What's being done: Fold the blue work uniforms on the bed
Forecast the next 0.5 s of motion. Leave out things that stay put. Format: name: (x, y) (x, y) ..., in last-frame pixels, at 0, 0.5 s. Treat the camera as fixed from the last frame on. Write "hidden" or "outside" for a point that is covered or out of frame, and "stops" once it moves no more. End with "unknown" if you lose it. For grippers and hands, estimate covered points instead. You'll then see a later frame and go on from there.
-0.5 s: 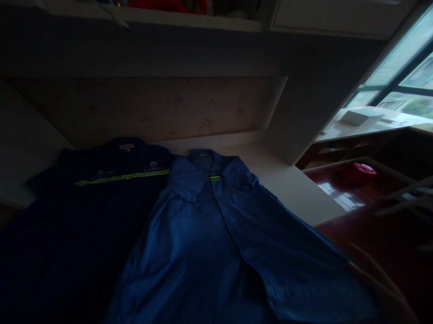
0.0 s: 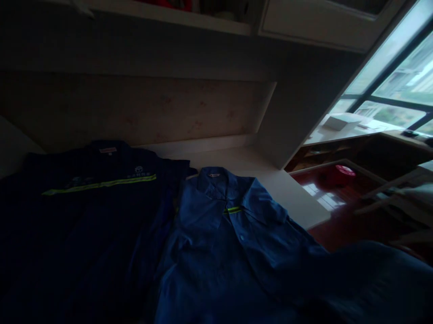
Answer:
lighter blue work shirt: (214, 231) (218, 206)

